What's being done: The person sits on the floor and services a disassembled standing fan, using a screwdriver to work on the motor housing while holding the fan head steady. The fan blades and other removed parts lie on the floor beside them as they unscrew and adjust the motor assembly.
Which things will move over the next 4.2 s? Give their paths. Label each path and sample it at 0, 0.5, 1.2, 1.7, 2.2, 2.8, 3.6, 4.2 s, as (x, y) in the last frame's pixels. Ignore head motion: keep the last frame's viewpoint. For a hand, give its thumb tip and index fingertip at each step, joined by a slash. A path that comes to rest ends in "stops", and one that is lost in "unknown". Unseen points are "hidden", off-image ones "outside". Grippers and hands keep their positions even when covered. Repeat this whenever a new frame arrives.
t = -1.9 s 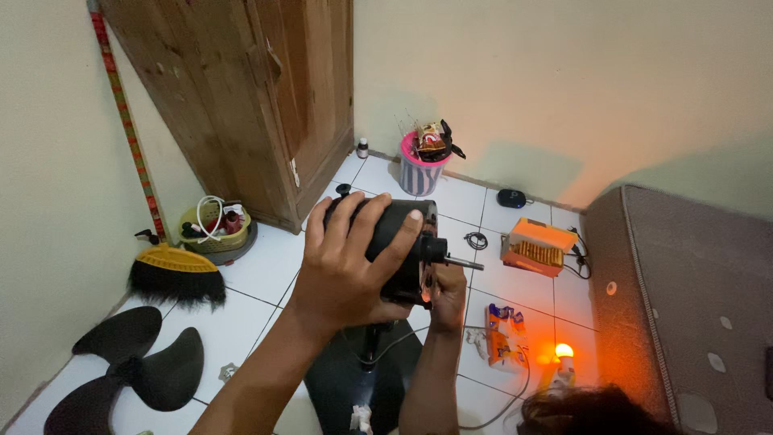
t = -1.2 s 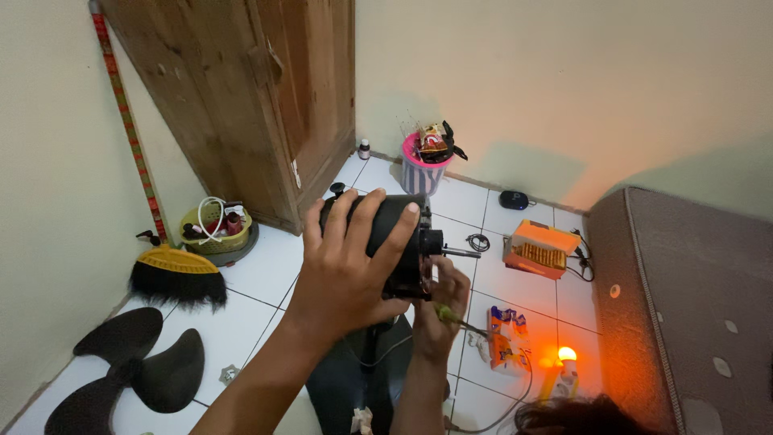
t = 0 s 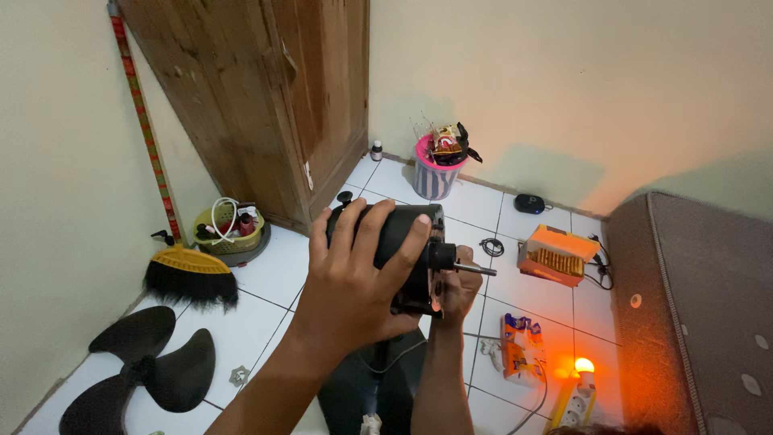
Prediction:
black standing fan motor head: (390, 253) (393, 250) (398, 253) (401, 250) (383, 245) (393, 244) (402, 240) (401, 240)
green-handled screwdriver: hidden hidden (453, 270) (455, 290) (463, 292) (477, 295) (465, 278) (451, 287)
left hand: (425, 308)/(425, 219) (424, 306)/(424, 215) (436, 319)/(422, 214) (446, 324)/(404, 220) (430, 350)/(324, 274) (412, 325)/(386, 276) (390, 313)/(356, 207) (383, 306)/(361, 198)
right hand: (448, 259)/(435, 261) (451, 257)/(435, 244) (449, 290)/(428, 239) (449, 301)/(429, 246) (477, 269)/(448, 243) (453, 286)/(449, 248) (436, 296)/(428, 237) (424, 296)/(433, 238)

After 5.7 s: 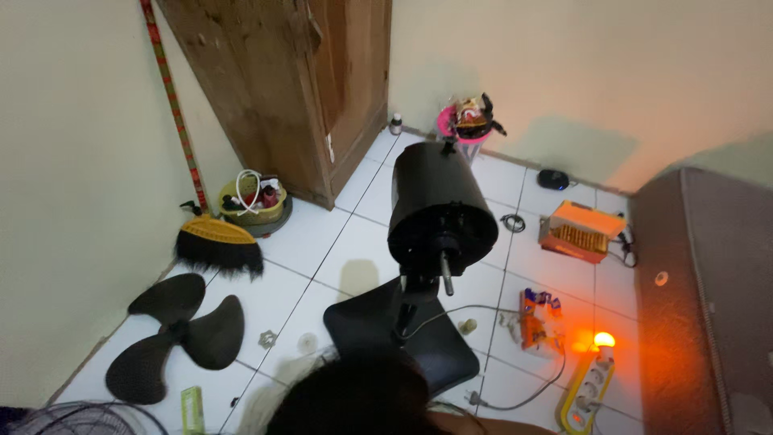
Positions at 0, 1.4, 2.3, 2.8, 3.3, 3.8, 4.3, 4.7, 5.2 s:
green-handled screwdriver: hidden hidden (360, 406) (357, 411) (380, 417) (448, 393) (429, 365) (422, 359) (424, 355)
small silver screw: hidden hidden hidden (273, 350) (314, 351) (400, 352) (383, 329) (377, 325) (384, 321)
left hand: (343, 364)/(353, 359) (286, 320)/(276, 298) (281, 330)/(285, 322) (280, 331)/(278, 331) (278, 325)/(282, 319) (386, 354)/(393, 346) (377, 318)/(380, 321) (373, 314)/(378, 317) (374, 316)/(380, 310)
right hand: (422, 400)/(414, 421) (354, 409)/(350, 416) (350, 411)/(347, 408) (358, 419)/(360, 423) (395, 425)/(394, 412) (480, 423)/(467, 393) (448, 400)/(453, 361) (441, 387)/(444, 357) (447, 389)/(447, 360)

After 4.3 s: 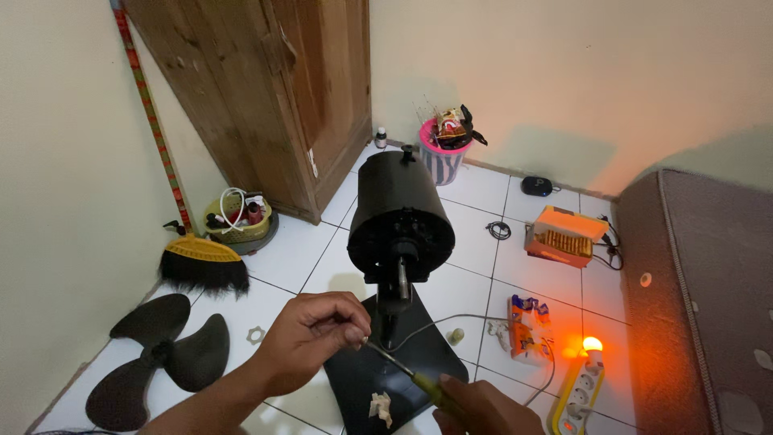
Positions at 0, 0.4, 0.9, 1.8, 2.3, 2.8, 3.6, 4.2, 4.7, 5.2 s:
green-handled screwdriver: (418, 378) (408, 372) (409, 367) (422, 265) (426, 266) (432, 273) (424, 280) (419, 279) (425, 275) (424, 269)
left hand: (359, 331)/(363, 334) (355, 327)/(361, 330) (357, 329)/(362, 322) (346, 249)/(328, 175) (374, 288)/(364, 182) (374, 281)/(370, 178) (371, 277)/(369, 182) (372, 272)/(364, 177) stops
right hand: (439, 413)/(442, 373) (429, 400)/(429, 368) (434, 401)/(432, 371) (396, 285)/(428, 189) (397, 289)/(435, 192) (392, 283)/(447, 204) (386, 280)/(450, 204) (383, 274)/(444, 196) (385, 276)/(452, 192) (386, 273)/(445, 187)

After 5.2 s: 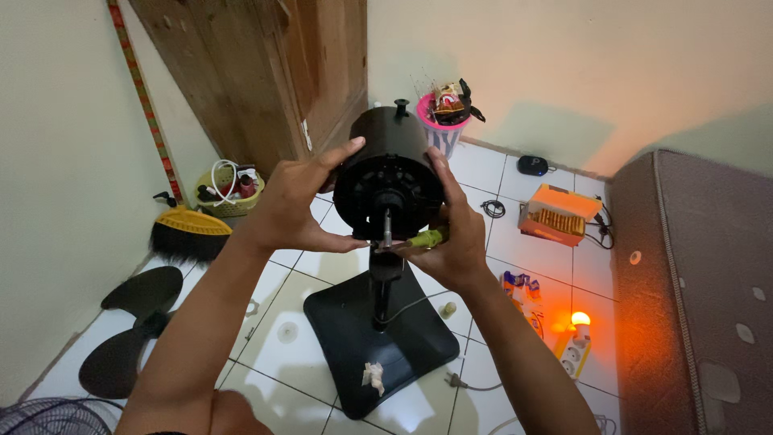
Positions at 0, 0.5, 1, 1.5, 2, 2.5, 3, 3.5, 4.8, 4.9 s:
green-handled screwdriver: (419, 240) (418, 239) (421, 237) (423, 241) (375, 368) (396, 346) (477, 243) (473, 236) (468, 181) (468, 181)
left hand: (367, 241)/(362, 139) (365, 242)/(359, 141) (369, 243)/(361, 143) (355, 268)/(342, 147) (312, 335)/(382, 260) (355, 346)/(392, 254) (385, 273)/(403, 174) (401, 251)/(371, 135) (402, 235)/(356, 131) (400, 232)/(354, 130)
right hand: (380, 244)/(442, 156) (382, 243)/(439, 158) (387, 243)/(441, 156) (390, 248)/(448, 152) (370, 343)/(374, 319) (390, 322)/(390, 306) (439, 221)/(452, 217) (431, 219)/(439, 206) (428, 201)/(450, 170) (425, 194)/(446, 168)

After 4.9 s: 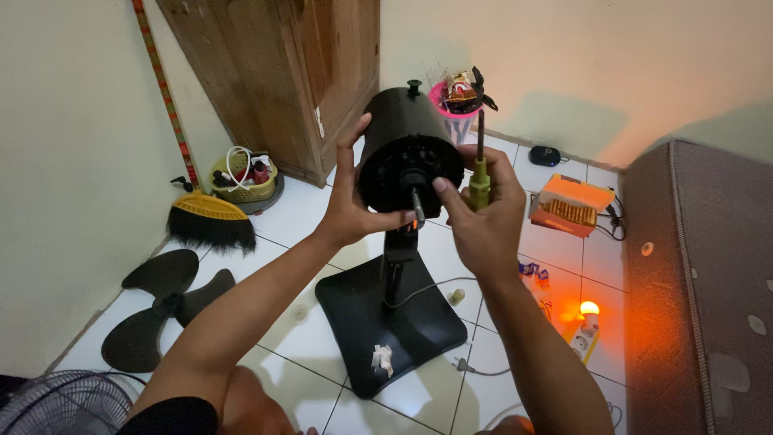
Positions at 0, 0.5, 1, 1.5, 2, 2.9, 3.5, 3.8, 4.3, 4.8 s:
green-handled screwdriver: (479, 167) (481, 163) (492, 228) (479, 221) (469, 216) (474, 201) (477, 202) (478, 204) (465, 209) (476, 206)
left hand: (412, 217)/(368, 115) (411, 206)/(370, 109) (409, 207)/(371, 110) (415, 206)/(376, 111) (418, 204)/(376, 106) (421, 203)/(380, 109) (422, 200)/(379, 105) (421, 195)/(380, 102) (418, 197)/(375, 105) (418, 202)/(378, 110)
right hand: (437, 180)/(458, 154) (439, 180)/(458, 152) (502, 254)/(508, 229) (491, 256)/(494, 228) (467, 254)/(494, 222) (491, 249)/(509, 237) (492, 247)/(519, 233) (480, 236)/(520, 263) (467, 245)/(493, 231) (497, 242)/(514, 226)

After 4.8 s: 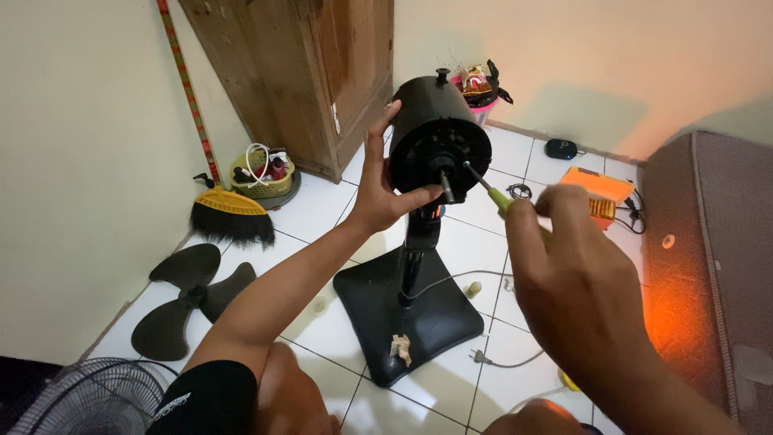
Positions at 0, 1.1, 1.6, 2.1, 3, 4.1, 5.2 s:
green-handled screwdriver: (495, 195) (515, 213) (538, 251) (529, 261) (420, 317) (369, 255) (400, 265)
small silver screw: hidden hidden (282, 307) (282, 307) hidden (364, 245) (371, 222)
left hand: (434, 194)/(395, 103) (435, 196)/(393, 107) (326, 225)/(311, 184) (296, 299)/(283, 288) (319, 260)/(322, 256) (368, 246)/(360, 229) (367, 210)/(369, 211)
right hand: (516, 230)/(533, 214) (524, 236)/(538, 222) (538, 275)/(547, 259) (536, 284)/(541, 266) (439, 338)/(445, 314) (379, 260)/(376, 240) (410, 283)/(415, 268)

